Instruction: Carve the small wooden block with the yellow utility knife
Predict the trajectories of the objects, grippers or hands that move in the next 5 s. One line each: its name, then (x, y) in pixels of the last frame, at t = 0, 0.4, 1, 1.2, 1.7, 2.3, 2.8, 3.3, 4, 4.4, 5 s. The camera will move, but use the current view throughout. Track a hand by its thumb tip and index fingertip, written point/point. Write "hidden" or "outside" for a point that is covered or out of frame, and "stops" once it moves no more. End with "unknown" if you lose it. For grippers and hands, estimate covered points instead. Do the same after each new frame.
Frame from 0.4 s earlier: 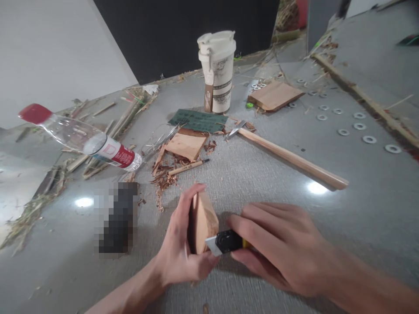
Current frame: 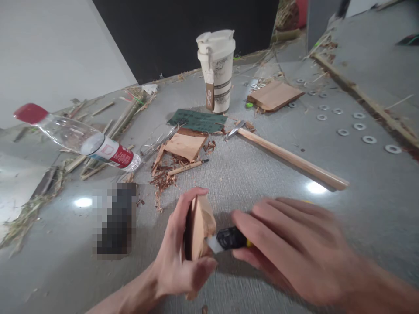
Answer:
small wooden block: (201, 229) (189, 224) (199, 224) (199, 223) (200, 223) (195, 239) (194, 218) (197, 215) (194, 221) (197, 220) (194, 216)
yellow and black utility knife: (234, 238) (246, 204) (230, 233) (229, 232) (228, 228) (300, 140) (225, 226) (226, 220) (237, 201) (228, 228) (227, 216)
left hand: (223, 279)/(209, 200) (202, 236)/(195, 186) (217, 239)/(203, 188) (214, 240)/(202, 189) (213, 239)/(206, 195) (217, 268)/(197, 203) (209, 228)/(193, 187) (211, 224)/(195, 189) (208, 228)/(192, 191) (208, 229)/(194, 190) (211, 226)/(193, 190)
right hand: (242, 237)/(241, 217) (246, 210)/(243, 204) (230, 243)/(228, 227) (230, 243)/(227, 228) (229, 234)/(231, 221) (282, 146)/(288, 155) (223, 238)/(227, 225) (226, 226)/(234, 218) (237, 207)/(237, 203) (225, 237)/(228, 224) (230, 218)/(235, 210)

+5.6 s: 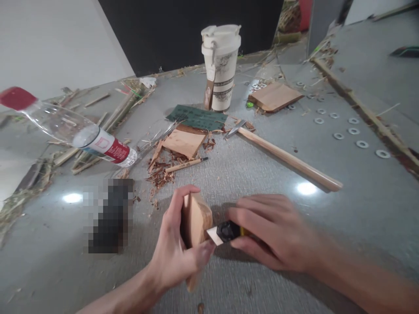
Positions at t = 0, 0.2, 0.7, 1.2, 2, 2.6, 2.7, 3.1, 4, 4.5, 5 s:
small wooden block: (197, 225) (198, 224) (202, 234) (192, 221) (197, 220) (187, 230) (185, 232) (193, 219) (188, 215) (190, 213) (191, 216)
yellow and black utility knife: (232, 231) (229, 233) (231, 239) (250, 182) (231, 226) (286, 150) (275, 163) (228, 229) (241, 200) (227, 228) (226, 229)
left hand: (211, 236)/(199, 195) (213, 235)/(202, 195) (224, 247)/(208, 206) (207, 237)/(195, 194) (210, 233)/(199, 192) unknown
right hand: (232, 248)/(233, 230) (230, 246)/(230, 229) (232, 257)/(231, 227) (249, 183)/(248, 184) (232, 239)/(234, 224) (272, 162)/(273, 169) (264, 169)/(263, 171) (228, 242)/(232, 229) (244, 200)/(244, 198) (227, 237)/(235, 230) (225, 239)/(234, 231)

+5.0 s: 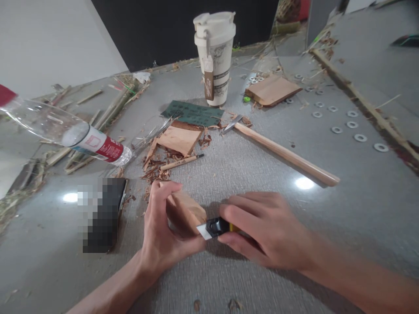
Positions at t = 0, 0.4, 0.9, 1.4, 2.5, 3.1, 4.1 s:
small wooden block: (186, 214) (184, 217) (181, 220) (182, 216) hidden (185, 210) (192, 222)
yellow and black utility knife: (221, 227) (221, 230) (223, 227) (223, 220) (232, 208) (226, 214) (226, 228)
left hand: (196, 223)/(180, 189) (194, 227)/(180, 192) (202, 230)/(177, 190) (203, 225)/(175, 187) unknown
right hand: (218, 237)/(228, 229) (221, 238)/(227, 227) (225, 240)/(228, 216) (224, 235)/(230, 215) (228, 215)/(233, 211) (223, 224)/(232, 217) (224, 246)/(232, 227)

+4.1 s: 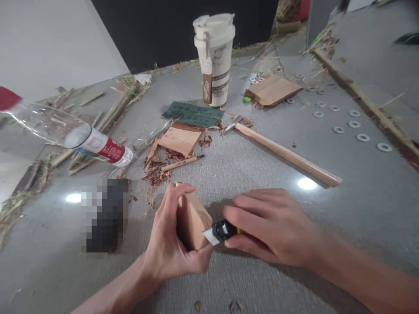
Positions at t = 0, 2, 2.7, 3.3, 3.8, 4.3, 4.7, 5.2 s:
small wooden block: (193, 222) (215, 278) (181, 205) (189, 211) (223, 279) (183, 209) (184, 211) (186, 213)
yellow and black utility knife: (227, 229) (268, 153) (228, 221) (227, 227) (282, 147) (234, 215) (229, 226) (229, 225)
left hand: (206, 232)/(194, 191) (231, 276)/(205, 238) (202, 217)/(173, 184) (208, 226)/(185, 189) (226, 285)/(224, 242) (213, 227)/(170, 193) (211, 223)/(174, 194) (210, 223)/(177, 198)
right hand: (225, 247)/(233, 228) (260, 166)/(267, 174) (225, 234)/(233, 221) (226, 241)/(234, 227) (267, 154)/(269, 160) (231, 225)/(234, 213) (227, 241)/(232, 224) (226, 239)/(230, 223)

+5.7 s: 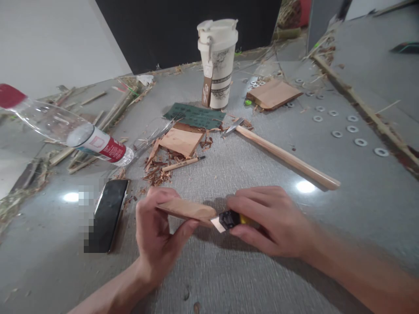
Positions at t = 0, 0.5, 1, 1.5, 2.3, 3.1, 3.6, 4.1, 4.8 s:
small wooden block: (187, 210) (186, 217) (187, 225) (185, 231) (184, 231) (180, 241) (174, 225) (181, 231) (181, 238)
yellow and black utility knife: (233, 219) (235, 226) (236, 228) (237, 228) (235, 224) (234, 225) (236, 203) (231, 218) (232, 224)
left hand: (195, 219)/(172, 200) (201, 233)/(198, 213) (208, 240)/(213, 213) (204, 232)/(207, 214) (199, 227)/(203, 216) (197, 232)/(199, 215) (189, 222)/(191, 217) (195, 223)/(200, 212) (197, 232)/(202, 219)
right hand: (230, 232)/(231, 217) (233, 238)/(234, 223) (234, 238)/(235, 223) (236, 239)/(235, 220) (234, 233)/(236, 221) (233, 236)/(233, 217) (235, 208)/(238, 205) (226, 228)/(234, 219) (229, 234)/(231, 221)

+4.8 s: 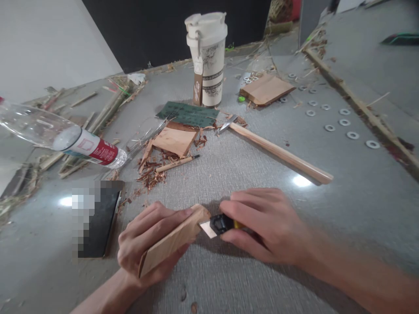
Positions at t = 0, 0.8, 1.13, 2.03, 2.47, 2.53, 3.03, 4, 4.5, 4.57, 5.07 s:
small wooden block: (174, 240) (173, 245) (156, 247) (177, 227) (177, 228) (177, 228) (168, 220) (178, 231) (177, 235) (177, 236) (162, 227)
yellow and black utility knife: (225, 223) (227, 226) (267, 158) (229, 229) (229, 231) (229, 231) (269, 160) (232, 231) (232, 235) (232, 234) (246, 186)
left hand: (190, 233)/(194, 220) (193, 235)/(198, 216) (178, 273)/(184, 261) (199, 239)/(189, 233) (199, 240)/(193, 232) (197, 238)/(192, 231) (184, 229)/(176, 227) (202, 244)/(197, 227) (203, 240)/(197, 228) (203, 241)/(196, 228) (182, 226)/(179, 227)
right hand: (221, 235)/(225, 220) (226, 232)/(229, 216) (255, 163)/(255, 170) (228, 244)/(231, 224) (228, 245)/(231, 224) (227, 248)/(231, 226) (254, 167)/(258, 173) (231, 242)/(235, 224) (230, 252)/(235, 227) (229, 256)/(235, 227) (239, 188)/(243, 189)

